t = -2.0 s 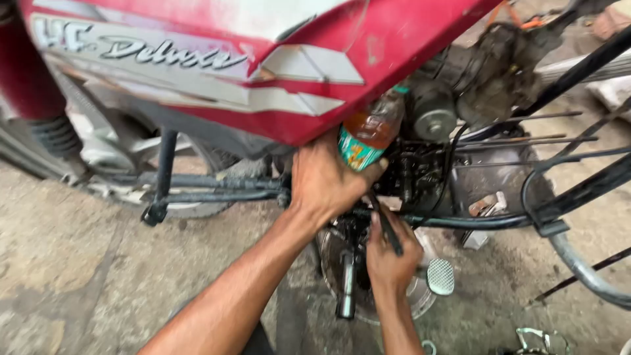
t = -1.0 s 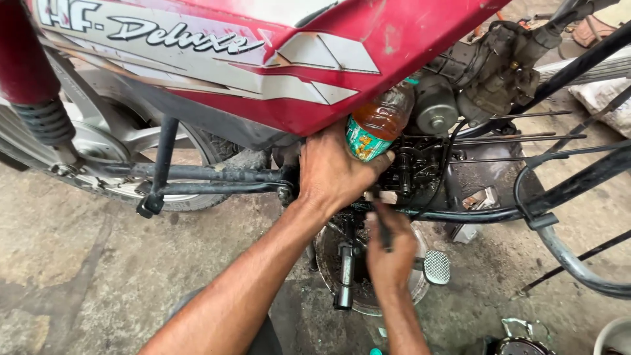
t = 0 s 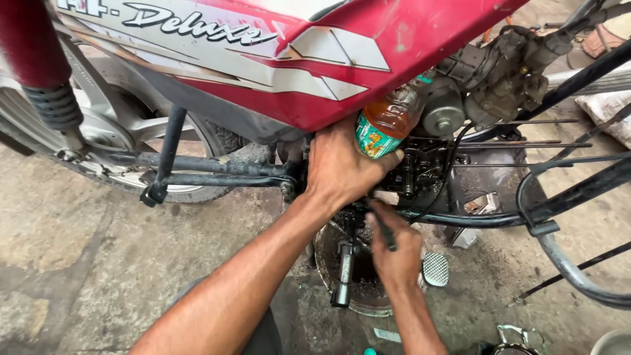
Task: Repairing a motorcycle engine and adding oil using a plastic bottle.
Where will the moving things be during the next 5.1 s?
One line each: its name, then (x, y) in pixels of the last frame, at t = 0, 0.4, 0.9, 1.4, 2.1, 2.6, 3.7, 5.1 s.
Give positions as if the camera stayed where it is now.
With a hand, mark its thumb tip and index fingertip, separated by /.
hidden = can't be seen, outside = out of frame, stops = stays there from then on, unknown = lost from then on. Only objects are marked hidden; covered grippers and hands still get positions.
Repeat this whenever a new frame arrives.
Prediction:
black-handled brush: (381, 225) (378, 207) (381, 214) (424, 208) (399, 217) (391, 221) (397, 209) (404, 207)
left hand: (398, 156)/(365, 103) (397, 159)/(363, 107) (397, 155)/(368, 96) (408, 163)/(380, 101) (401, 165)/(379, 102) (408, 160)/(380, 100) (406, 162)/(383, 101) (394, 152)/(369, 105)
right hand: (371, 218)/(373, 205) (368, 197)/(373, 188) (358, 208)/(364, 195) (385, 192)/(387, 189) (369, 196)/(374, 188) (361, 203)/(367, 189) (371, 198)/(373, 191) (387, 204)/(396, 191)

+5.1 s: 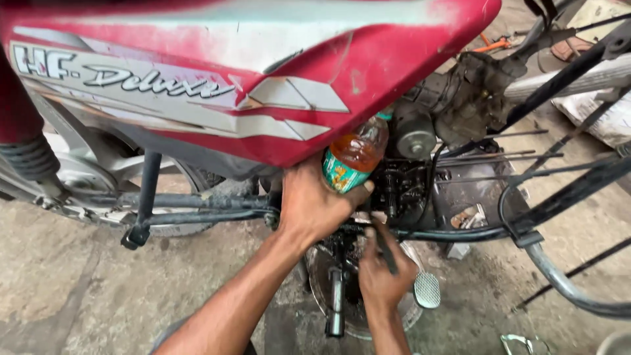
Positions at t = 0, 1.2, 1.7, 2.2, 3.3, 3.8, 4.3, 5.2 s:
clear plastic bottle with teal label: (353, 160) (357, 169) (365, 177) (375, 183) (370, 201) stops
black-handled brush: (382, 245) hidden (358, 347) stops
thin yellow fuel hose: hidden hidden hidden (411, 120) (415, 106) (413, 108) stops
left hand: (368, 189)/(341, 145) (372, 197)/(345, 162) (382, 209)/(350, 156) (389, 219)/(362, 161) (383, 237)/(361, 183) (393, 237)/(369, 184) stops
right hand: (372, 234)/(379, 220) (416, 296)/(410, 290) (415, 114)/(405, 111) (411, 119)/(405, 118) (404, 128)/(414, 136) (401, 133)/(413, 139) stops

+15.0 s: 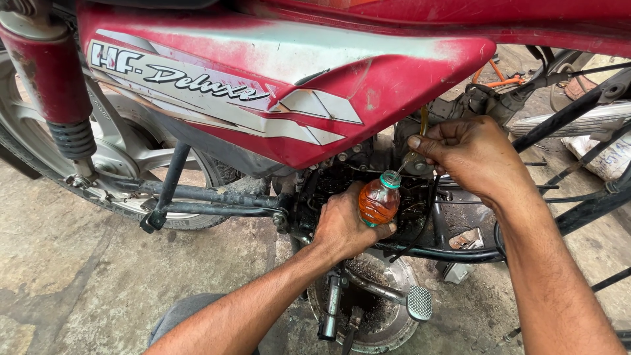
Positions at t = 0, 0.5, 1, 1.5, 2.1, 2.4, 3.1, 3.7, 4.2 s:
clear plastic bottle with teal label: (379, 202) (378, 202) (379, 202) (377, 201) (378, 201) (378, 200) (360, 190) (443, 176) (440, 170)
thin yellow fuel hose: (424, 122) (424, 122) (424, 122) (424, 122) (424, 122) (424, 121) (440, 107) (431, 100) (425, 94)
left hand: (392, 232)/(369, 196) (392, 232)/(369, 196) (392, 232)/(369, 197) (391, 231)/(371, 196) (391, 231)/(370, 195) (392, 231)/(371, 193) (380, 226)/(352, 175) (477, 205)/(457, 136) (469, 189)/(460, 139)
right hand: (413, 144)/(420, 147) (412, 144)/(420, 148) (413, 145)/(420, 147) (413, 143)/(420, 147) (415, 143)/(422, 145) (414, 142)/(422, 146) (435, 140)/(447, 146) (444, 155)/(439, 146) (464, 160)/(459, 149)

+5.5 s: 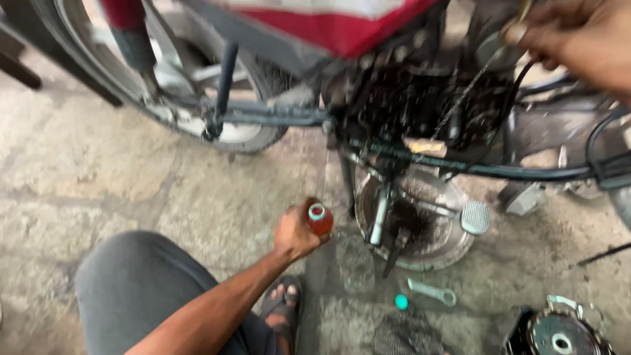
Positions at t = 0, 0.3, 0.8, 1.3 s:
clear plastic bottle with teal label: (318, 221) (329, 228) (331, 234) (376, 212)
thin yellow fuel hose: (524, 12) (521, 5) outside outside
left hand: (329, 234)/(316, 203) (339, 244)/(328, 212) (336, 253)/(333, 214) (381, 246)/(382, 192)
right hand: (512, 34)/(520, 36) (514, 18)/(520, 33) (501, 15)/(507, 21) (504, 2)/(514, 6)

